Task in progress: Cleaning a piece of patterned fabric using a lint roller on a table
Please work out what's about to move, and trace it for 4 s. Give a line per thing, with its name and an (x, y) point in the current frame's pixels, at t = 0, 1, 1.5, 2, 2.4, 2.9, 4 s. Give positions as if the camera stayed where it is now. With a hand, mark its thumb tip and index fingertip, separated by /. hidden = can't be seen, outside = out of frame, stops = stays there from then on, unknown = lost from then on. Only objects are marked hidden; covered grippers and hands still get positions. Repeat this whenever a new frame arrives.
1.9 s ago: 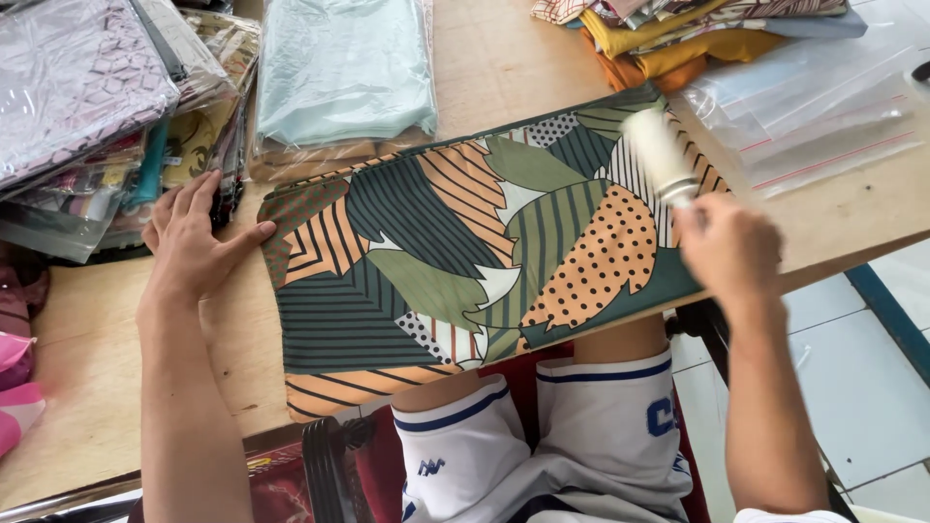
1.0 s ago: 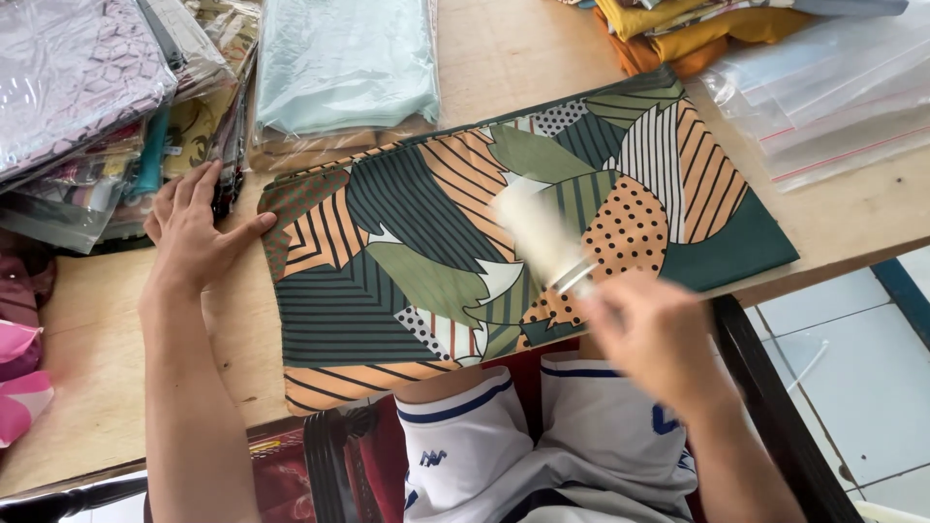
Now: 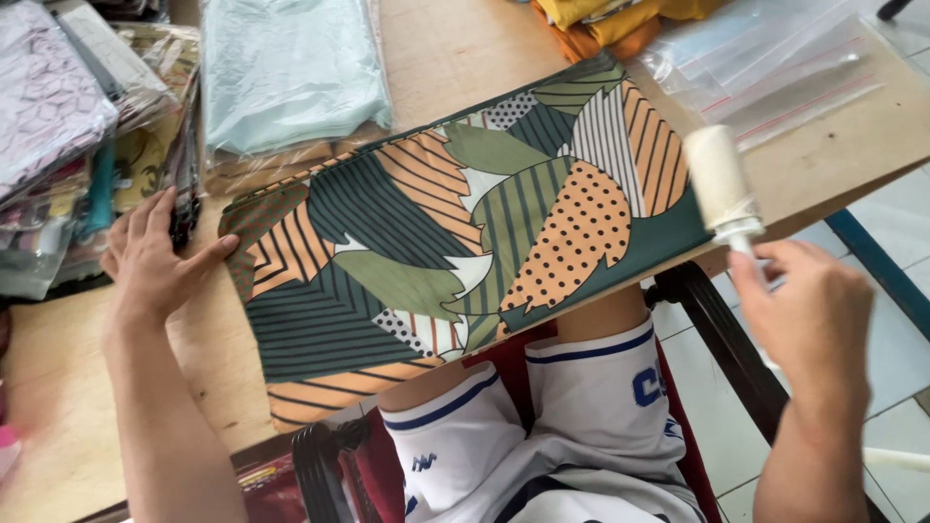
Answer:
white lint roller: (729, 206) (406, 227) (467, 180) (307, 248) (639, 89) (646, 115) (742, 173)
left hand: (232, 239)/(173, 190) (208, 224)/(161, 186) (139, 201)/(121, 185) (139, 203)/(97, 186) (242, 232)/(170, 173) (241, 238)/(168, 181) (242, 238)/(174, 180)
right hand: (740, 258)/(752, 260) (426, 272)/(435, 272) (468, 228)/(484, 228) (347, 296)/(357, 285) (647, 130)/(667, 131) (653, 155)/(669, 151) (750, 214)/(763, 213)

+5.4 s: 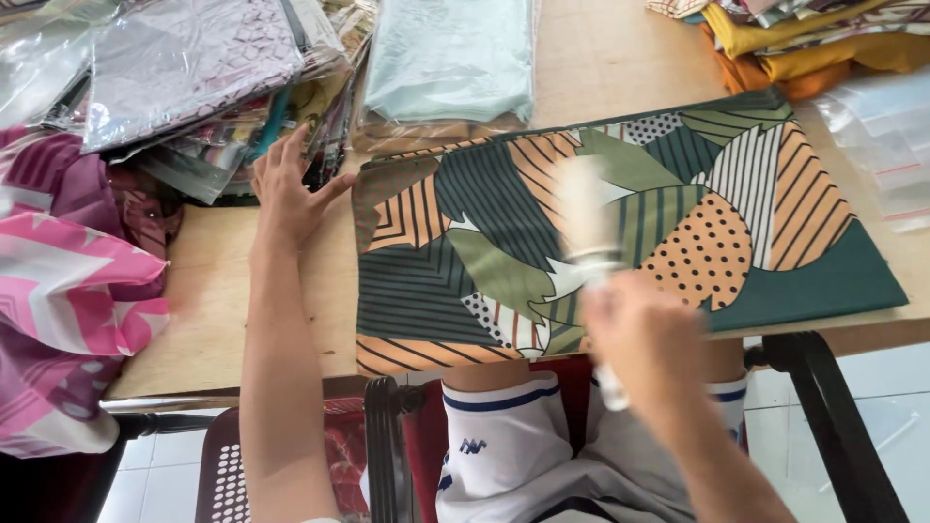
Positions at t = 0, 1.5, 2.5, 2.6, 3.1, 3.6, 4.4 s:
white lint roller: (590, 244) (738, 173) (747, 201) (849, 194) (864, 248) (872, 302) (491, 299)
left hand: (356, 179)/(305, 123) (384, 187)/(347, 123) (373, 172)/(368, 165) (373, 173)/(368, 165) (369, 172)/(366, 167) (367, 173)/(363, 170) (355, 169)/(352, 162)
right hand: (585, 299)/(606, 310) (753, 219)/(760, 211) (765, 259)/(769, 247) (847, 241)/(857, 246) (874, 302)/(887, 306) (885, 365)/(898, 359) (508, 348)/(516, 364)

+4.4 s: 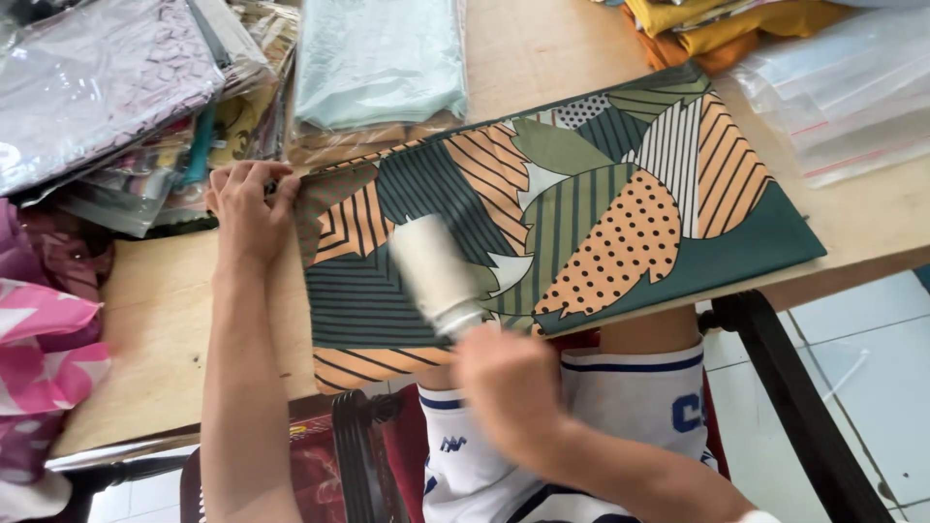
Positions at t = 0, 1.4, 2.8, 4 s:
white lint roller: (448, 296) (718, 109) (385, 219) (422, 36)
left hand: (294, 181)/(290, 174) (328, 199)/(308, 178) (286, 184)/(265, 161) (344, 186)/(320, 166)
right hand: (468, 344)/(477, 358) (719, 147)/(732, 152) (398, 263)/(408, 267) (653, 98)/(655, 74)

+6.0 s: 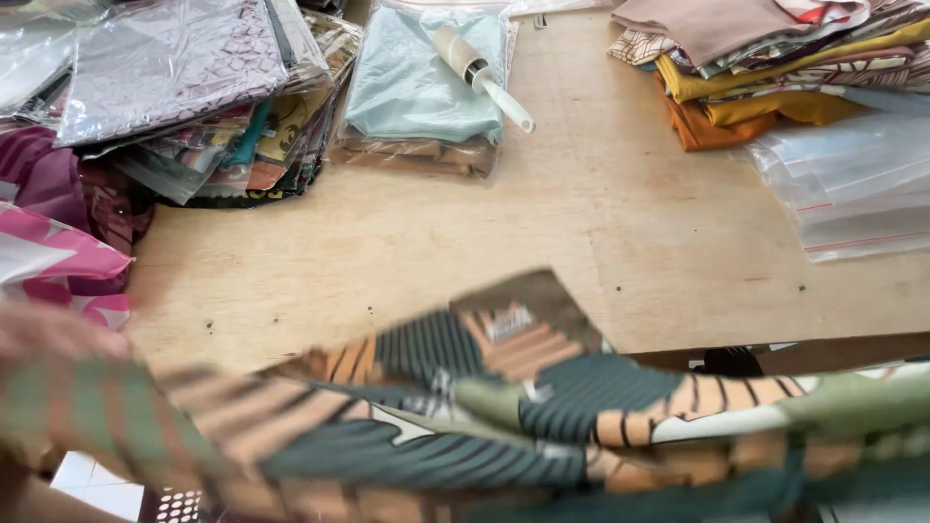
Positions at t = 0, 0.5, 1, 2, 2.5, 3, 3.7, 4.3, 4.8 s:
green and orange leaf-patterned fabric: (487, 414) (504, 323) (523, 221) (545, 240) (533, 248) (553, 249) (541, 258) (537, 264) (545, 260)

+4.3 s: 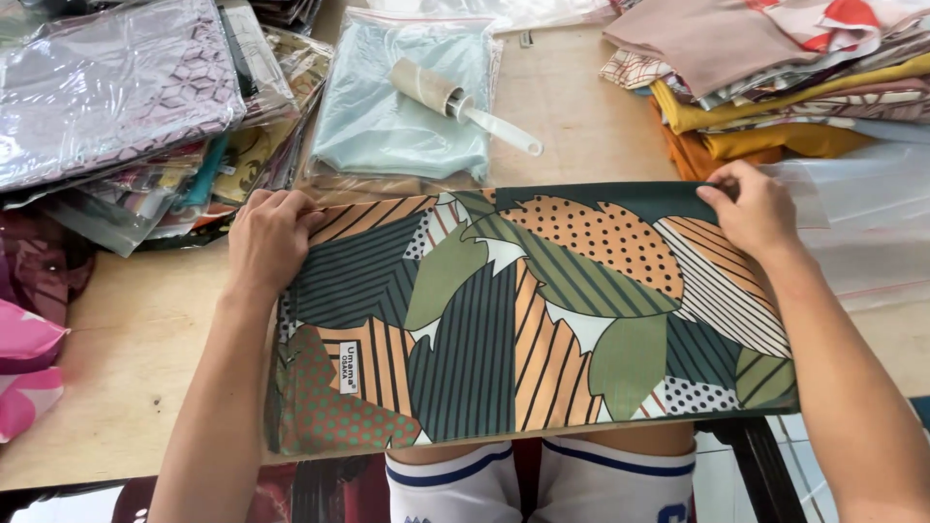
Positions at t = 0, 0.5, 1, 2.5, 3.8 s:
white lint roller: (452, 100) (452, 100) (452, 100) (607, 246) (587, 388)
left hand: (323, 214)/(307, 218) (318, 208)/(311, 206) (343, 213)/(341, 196) (392, 283)/(367, 205) (380, 281)/(358, 202)
right hand: (701, 190)/(711, 185) (705, 187)/(717, 173) (567, 142)/(581, 115) (611, 309)/(637, 303) (612, 461)/(623, 452)

